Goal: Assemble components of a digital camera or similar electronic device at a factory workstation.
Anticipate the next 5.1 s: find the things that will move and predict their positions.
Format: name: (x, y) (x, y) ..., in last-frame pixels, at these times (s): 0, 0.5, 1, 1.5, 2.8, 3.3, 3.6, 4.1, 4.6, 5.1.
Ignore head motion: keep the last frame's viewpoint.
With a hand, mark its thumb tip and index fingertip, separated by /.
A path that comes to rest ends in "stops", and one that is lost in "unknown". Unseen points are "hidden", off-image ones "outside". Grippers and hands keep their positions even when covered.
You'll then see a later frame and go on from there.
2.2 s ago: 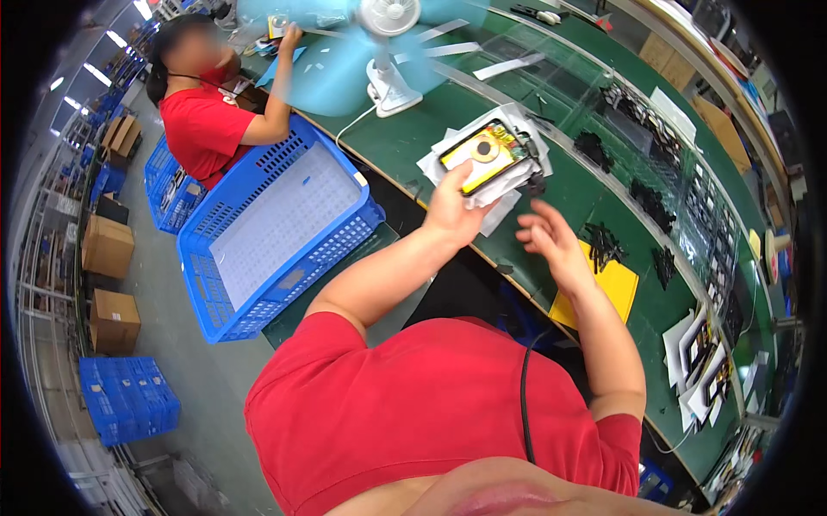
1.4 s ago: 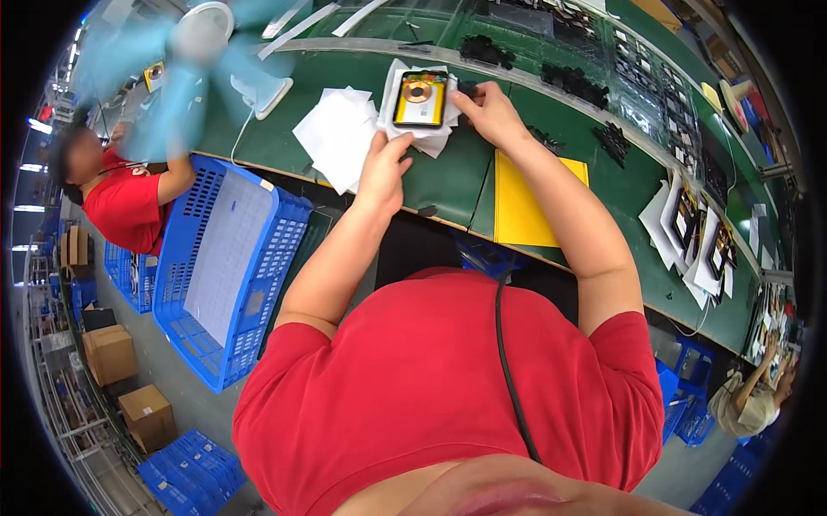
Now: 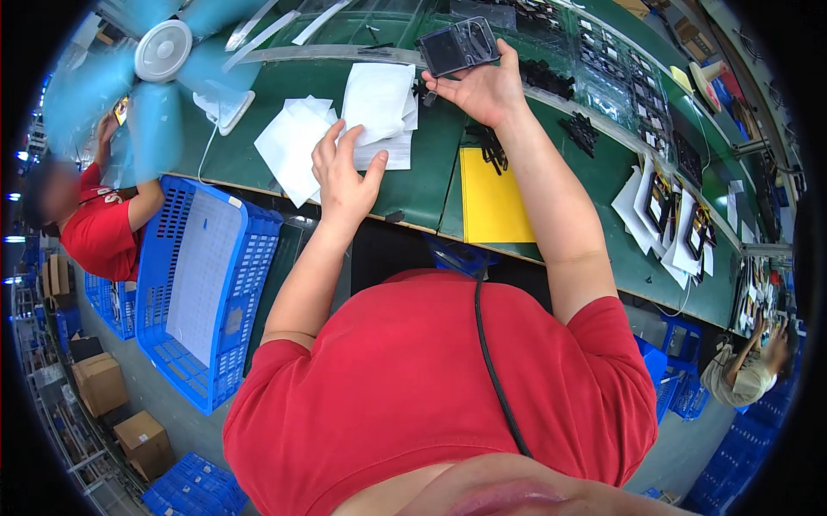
black device with yellow battery and copper coil: (459, 46) (478, 51) (477, 53) (455, 47) hidden hidden hidden (388, 85) stops
black device with yellow battery and purple buttons: hidden hidden (385, 119) (385, 119) (408, 55) (409, 54) (411, 53) hidden hidden hidden
white foam separator sheet: (379, 99) (379, 100) (375, 81) (383, 89) (388, 40) (388, 39) (388, 39) (365, 84) (356, 84) (356, 84)
left hand: (381, 158)/(358, 128) (384, 151)/(367, 118) (348, 106)/(343, 98) (370, 124)/(370, 112) (388, 143)/(383, 116) (363, 130)/(376, 121) (357, 122)/(373, 111) (356, 115)/(355, 96) (341, 103)/(342, 99) (388, 112)/(353, 81)
right hand: (495, 40)/(440, 46) (520, 46)/(459, 47) (518, 48)/(460, 50) (482, 44)/(447, 47) (437, 28)/(421, 39) unknown

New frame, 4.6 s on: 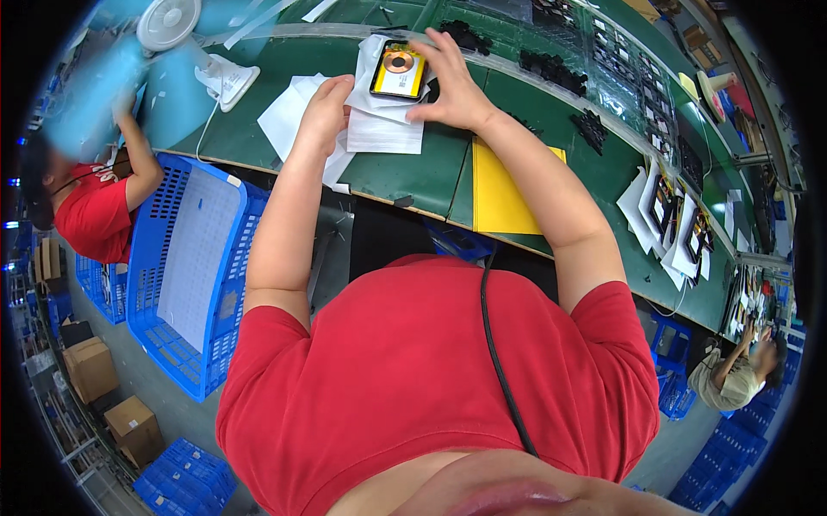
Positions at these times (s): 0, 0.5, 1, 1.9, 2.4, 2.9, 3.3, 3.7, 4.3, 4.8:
left hand: (353, 81)/(352, 78) (401, 93)/(366, 60) (400, 106)/(374, 72) (403, 107)/(375, 77) (405, 110)/(378, 79) (407, 112)/(380, 82) (407, 111)/(382, 81) (406, 111)/(381, 81) (405, 113)/(381, 84) (391, 112)/(374, 85)
right hand: (408, 105)/(417, 44) (439, 81)/(442, 74) (420, 89)/(431, 76) (423, 90)/(435, 78) (432, 88)/(439, 77) (436, 90)/(441, 77) (437, 91)/(442, 78) (439, 90)/(442, 76) (440, 92)/(443, 77) (423, 95)/(430, 77)

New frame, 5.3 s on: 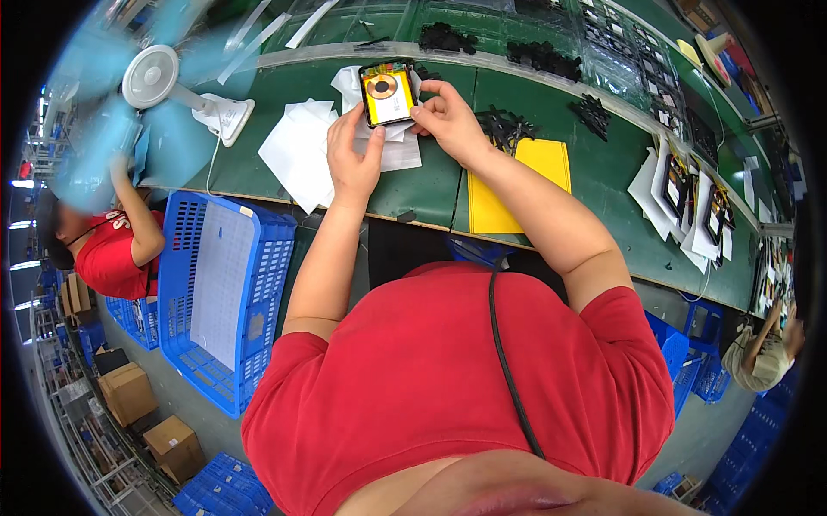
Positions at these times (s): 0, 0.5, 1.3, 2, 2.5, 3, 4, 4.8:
left hand: (381, 130)/(361, 107) (376, 130)/(356, 104) (383, 147)/(372, 119) (414, 150)/(414, 136) (396, 130)/(380, 113) (390, 126)/(377, 108) (383, 125)/(377, 115) (380, 125)/(377, 116)
right hand: (410, 110)/(417, 90) (402, 113)/(412, 90) (664, 182)/(684, 182) (642, 189)/(646, 185) (599, 184)/(599, 179) stops

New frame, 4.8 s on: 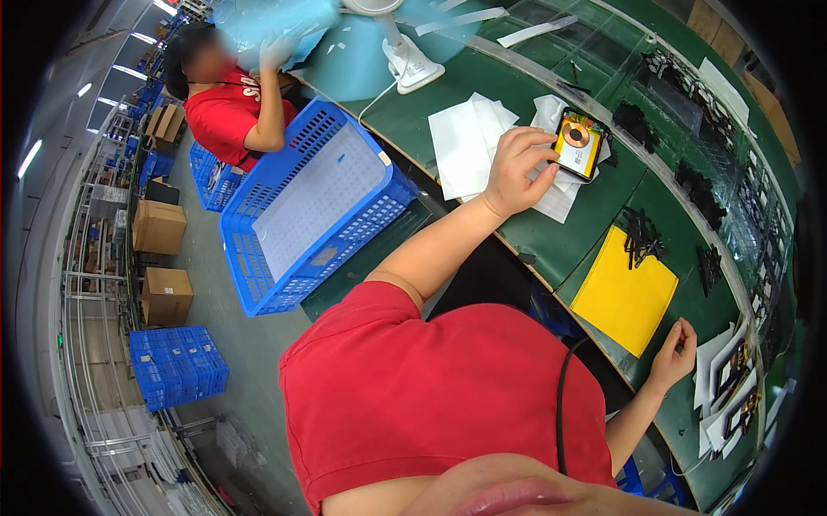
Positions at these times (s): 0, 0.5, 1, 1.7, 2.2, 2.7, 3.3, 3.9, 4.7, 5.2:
black device with yellow battery and copper coil: (578, 144) (578, 144) (578, 144) (578, 144) (578, 144) (578, 144) (578, 144) (578, 144) (581, 124) (556, 86)
right hand: (680, 325)/(682, 321) (679, 325)/(682, 320) (680, 324)/(682, 321) (680, 324)/(683, 321) (680, 324)/(683, 320) (679, 323)/(682, 320) (677, 322)/(680, 318) (676, 323)/(679, 320) (659, 315)/(662, 313) (654, 313)/(656, 311)

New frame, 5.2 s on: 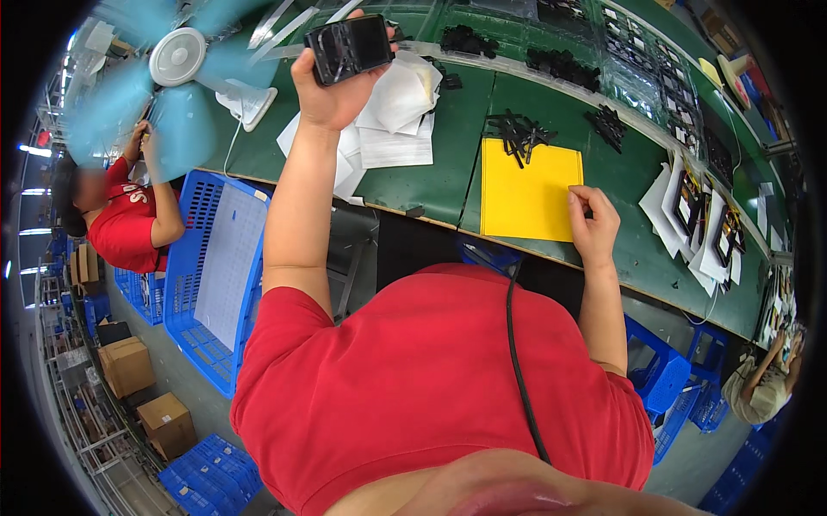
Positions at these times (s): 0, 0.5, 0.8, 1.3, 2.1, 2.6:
black device with yellow battery and copper coil: (351, 49) (353, 55) (391, 69) (370, 72) (375, 69) (399, 68)
left hand: (307, 50)/(364, 14) (338, 59)/(356, 24) (402, 84)/(401, 42) (419, 111)/(426, 77) (374, 106)/(393, 83) (373, 103)/(391, 85)
right hand: (573, 195)/(574, 192) (571, 192)/(573, 189) (573, 195)/(575, 194) (567, 194)/(568, 191) (559, 196)/(562, 194) (549, 196)/(550, 192)

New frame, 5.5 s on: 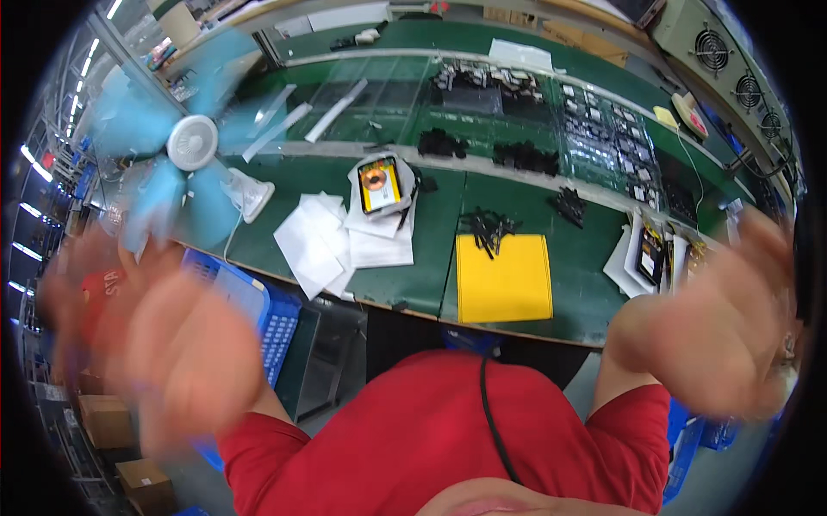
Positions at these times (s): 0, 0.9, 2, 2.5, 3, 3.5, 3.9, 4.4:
black device with yellow battery and copper coil: (380, 186) (388, 212) (198, 319) (262, 299) stops
white foam separator sheet: (403, 181) (374, 186) (192, 308) hidden hidden hidden hidden hidden
stack of devices layered with white sheets: (381, 224) (404, 243) (233, 319) hidden hidden hidden hidden hidden
bunch of black plastic strips: (487, 228) (487, 228) (487, 228) (487, 228) (486, 238) (483, 218) (485, 195) (449, 226)
left hand: (186, 361)/(146, 232) (396, 209)/(387, 191) (199, 314)/(206, 305) (260, 297)/(266, 299) (226, 285)/(208, 290) (453, 299)/(460, 274) (464, 222)/(480, 220) (438, 201)/(455, 195)

